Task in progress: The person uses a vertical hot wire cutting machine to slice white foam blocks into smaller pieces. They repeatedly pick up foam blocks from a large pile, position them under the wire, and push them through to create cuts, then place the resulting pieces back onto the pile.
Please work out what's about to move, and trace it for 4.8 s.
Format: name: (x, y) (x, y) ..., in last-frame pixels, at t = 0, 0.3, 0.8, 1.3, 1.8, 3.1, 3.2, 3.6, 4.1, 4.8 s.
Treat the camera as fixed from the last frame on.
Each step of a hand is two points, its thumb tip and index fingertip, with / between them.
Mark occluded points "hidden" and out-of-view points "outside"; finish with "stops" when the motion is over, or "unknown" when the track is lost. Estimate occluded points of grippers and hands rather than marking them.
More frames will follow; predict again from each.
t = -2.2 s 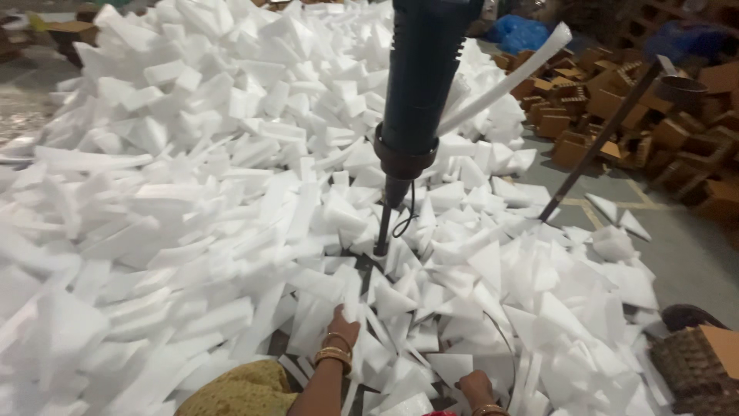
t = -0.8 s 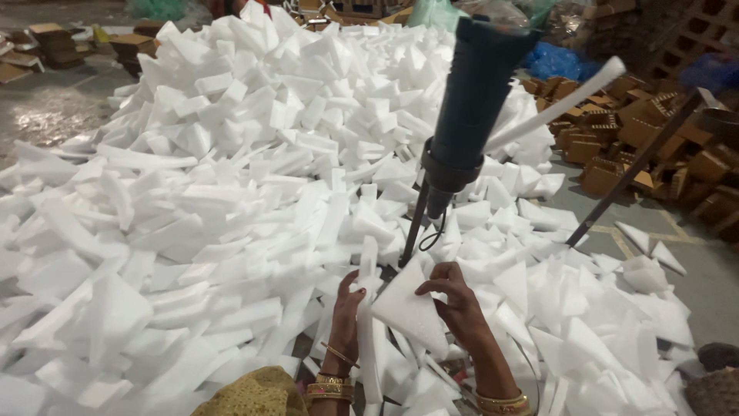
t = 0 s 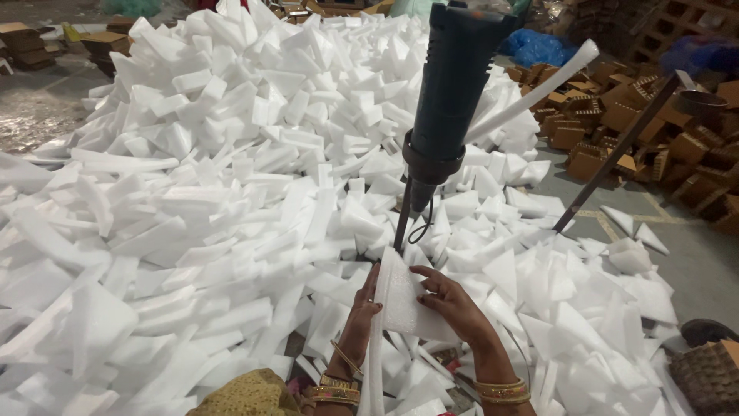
white foam strip: (374, 335) (383, 334) (404, 315) (404, 310) (403, 342) (356, 350) (356, 352) (353, 353) (353, 356) (344, 350)
white foam triangle: (410, 304) (417, 304) (425, 282) (423, 271) (426, 302) (381, 368) (380, 371) (379, 370) (376, 370) (364, 370)
left hand: (377, 310)/(378, 266) (385, 314)/(386, 270) (391, 272)/(399, 252) (390, 258)/(402, 242) (390, 297)/(395, 276) (358, 310)/(345, 295) (359, 311)/(348, 297) (352, 309)/(346, 300) (350, 307)/(339, 299) (349, 303)/(333, 286)
right hand: (419, 300)/(410, 269) (426, 300)/(417, 270) (433, 274)/(426, 250) (433, 260)/(423, 241) (431, 293)/(420, 271) (447, 322)/(448, 314) (437, 323)/(435, 315) (428, 306)/(428, 306) (422, 300)/(422, 295) (379, 415)/(366, 380)

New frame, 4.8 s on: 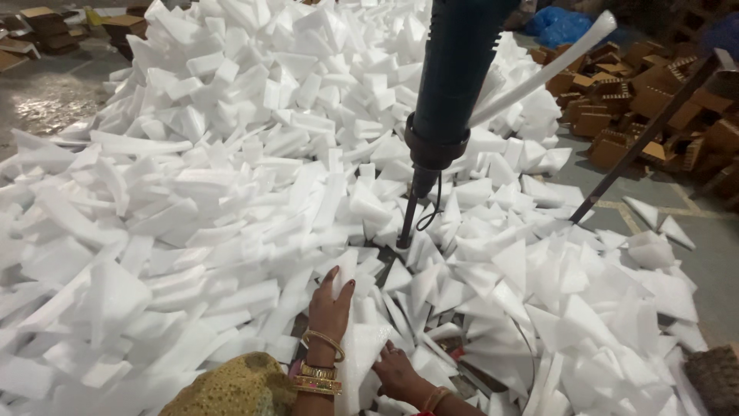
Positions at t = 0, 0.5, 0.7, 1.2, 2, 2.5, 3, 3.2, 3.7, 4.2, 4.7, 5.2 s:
white foam strip: (345, 329) (351, 332) (364, 333) (368, 339) (372, 329) (379, 332) (390, 326) (399, 295) (397, 313) (387, 334) (179, 211) hidden
white foam triangle: (366, 350) (366, 357) (386, 351) (389, 349) (401, 342) (407, 346) (420, 346) (428, 313) (427, 327) (412, 347) (147, 186) hidden
white foam triangle: hidden (406, 293) (396, 279) (377, 291) (408, 291) (408, 292) (416, 291) (420, 259) (420, 272) (407, 294) (201, 170) hidden
left hand: (352, 284)/(337, 267) (355, 286)/(338, 274) (363, 284)/(345, 271) (366, 284)/(358, 264) (376, 280)/(371, 256) (378, 283)/(375, 259) (385, 279)/(388, 261) (390, 244)/(397, 233) (391, 264)/(397, 244) (379, 279)/(382, 262) (159, 230)/(146, 241) (285, 230)/(276, 230)
right hand: (380, 395)/(369, 360) (415, 285)/(419, 273) (400, 278)/(401, 263) (380, 306)/(380, 278) (415, 276)/(408, 267) (413, 280)/(408, 266) (421, 277)/(415, 266) (425, 247)/(420, 240) (429, 259)/(422, 245) (413, 279)/(408, 265) (461, 282)/(460, 281) (470, 368)/(480, 360)

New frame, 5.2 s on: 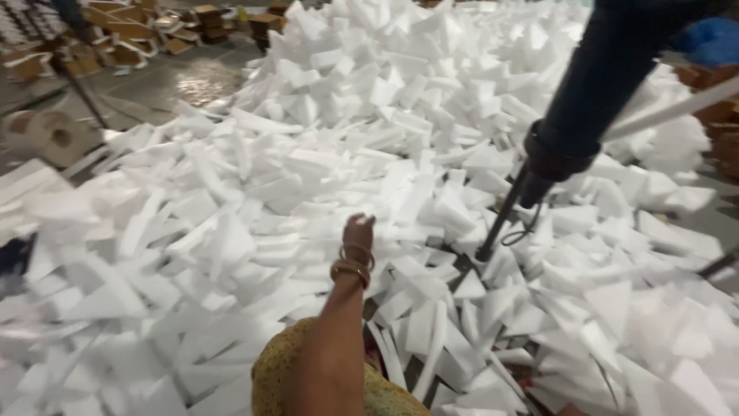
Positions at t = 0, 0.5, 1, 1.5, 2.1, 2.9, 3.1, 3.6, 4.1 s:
white foam strip: hidden (438, 329) (451, 331) (475, 315) (492, 344) (512, 364) (511, 358) (499, 351) (492, 354)
white foam triangle: hidden hidden hidden hidden (561, 412) (546, 330) (548, 340) (546, 340) (528, 333)
left hand: (374, 217)/(364, 215) (443, 358)/(421, 343) (438, 359)/(433, 337) (477, 328)/(464, 317) (488, 330)/(490, 322) (512, 333)/(516, 304) (513, 320)/(515, 301) (504, 319)/(509, 292) (497, 323)/(503, 288)
right hand: (536, 404)/(549, 400) outside outside outside (568, 404)/(569, 384) (569, 348)/(566, 332) (567, 349)/(569, 331) (554, 330)/(557, 308) (531, 318)/(530, 301)

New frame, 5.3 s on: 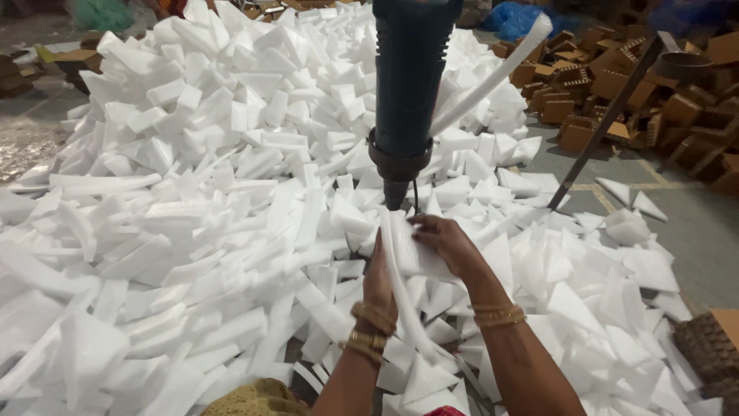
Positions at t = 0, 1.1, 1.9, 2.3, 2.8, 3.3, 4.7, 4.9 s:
white foam strip: (400, 295) (357, 332) (355, 353) (370, 357) (392, 340) (392, 337) (394, 276) (388, 292)
white foam triangle: (417, 252) (379, 332) (382, 362) (393, 366) (419, 351) (418, 349) (422, 285) (417, 305)
white foam triangle: hidden hidden hidden (431, 303) (402, 300) (415, 296) (411, 233) (405, 251)
left hand: (379, 247)/(387, 229) (345, 310)/(340, 299) (353, 319)/(341, 308) (370, 314)/(359, 302) (382, 302)/(371, 284) (383, 303)/(378, 283) (379, 230)/(382, 213) (374, 250)/(379, 232)
right hand: (414, 235)/(407, 222) (393, 340)/(385, 327) (420, 404)/(427, 385) (440, 298)/(445, 292) (418, 330)/(411, 292) (425, 300)/(420, 275) (424, 227)/(415, 210) (420, 248)/(410, 229)

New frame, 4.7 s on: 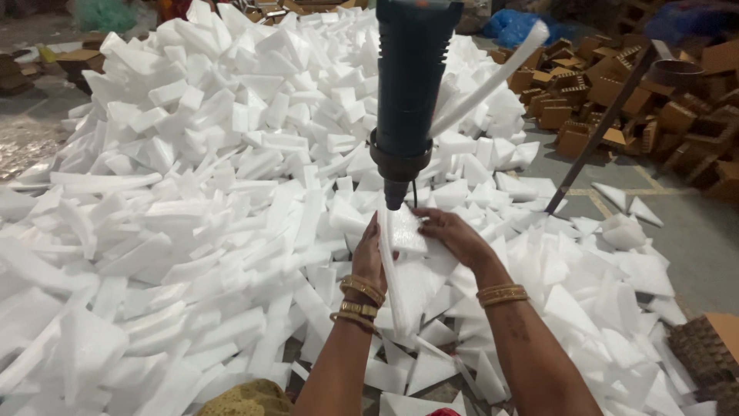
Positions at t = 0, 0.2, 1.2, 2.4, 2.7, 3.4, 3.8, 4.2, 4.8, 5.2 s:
white foam strip: (390, 277) (384, 293) (136, 237) hidden hidden hidden hidden hidden hidden hidden
white foam triangle: (418, 287) (413, 306) (103, 213) hidden hidden hidden hidden hidden hidden hidden
white foam triangle: (408, 235) (402, 252) (171, 192) hidden hidden hidden hidden hidden hidden hidden
white foam strip: hidden hidden hidden hidden hidden (447, 402) (449, 397) (415, 343) (406, 341) (402, 340)
white foam triangle: hidden hidden hidden hidden hidden hidden hidden (506, 336) (423, 299) (439, 287)
left hand: (376, 231)/(379, 215) (370, 251)/(376, 234) (108, 279)/(127, 271) (327, 326)/(318, 332) (348, 339)/(327, 333) outside/(435, 383) outside/(434, 384) (419, 346)/(417, 318) (400, 339)/(388, 305) (393, 320)/(391, 302)
right hand: (420, 229)/(411, 213) (416, 249)/(406, 231) (452, 302)/(455, 298) (462, 374)/(472, 371) (441, 330)/(445, 336) (520, 365)/(555, 369) (495, 366)/(519, 364) (505, 333)/(515, 331) (434, 291)/(440, 285) (453, 285)/(462, 259)

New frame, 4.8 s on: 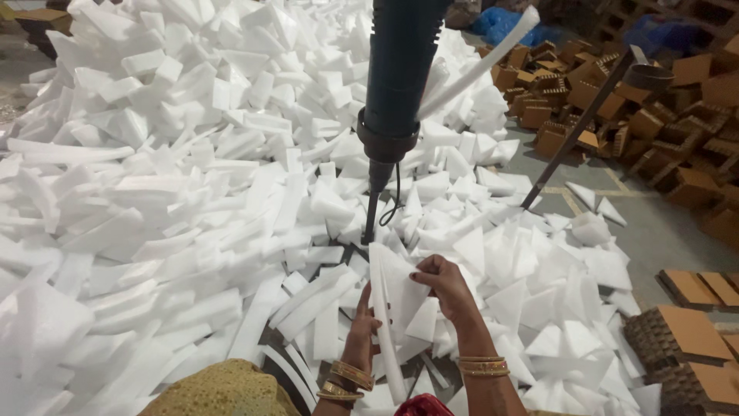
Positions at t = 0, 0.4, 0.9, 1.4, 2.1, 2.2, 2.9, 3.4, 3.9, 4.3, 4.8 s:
white foam strip: (383, 324) (379, 322) (387, 324) (374, 332) (376, 333) (376, 331) (383, 260) (375, 332) (357, 308) (338, 316) (339, 318)
white foam triangle: (403, 283) (419, 272) (388, 273) (392, 287) (393, 291) (393, 290) (396, 218) (387, 280) (384, 306) (368, 325) (371, 337)
left hand: (378, 321)/(368, 288) (371, 302)/(370, 285) (366, 298)/(356, 275) (366, 296)/(360, 275) (367, 295)/(361, 273) (366, 294)/(360, 273) (359, 201)/(381, 203) (360, 283)/(359, 261) (336, 296)/(327, 296) (331, 296)/(325, 280) (329, 291)/(331, 279)
right hand: (414, 276)/(420, 270) (433, 270)/(443, 245) (406, 274)/(414, 260) (405, 291)/(401, 270) (406, 292)/(397, 265) (406, 292)/(397, 266) (407, 214)/(398, 194) (399, 279)/(387, 256) (399, 303)/(393, 288) (425, 295)/(423, 276) (436, 330)/(435, 319)

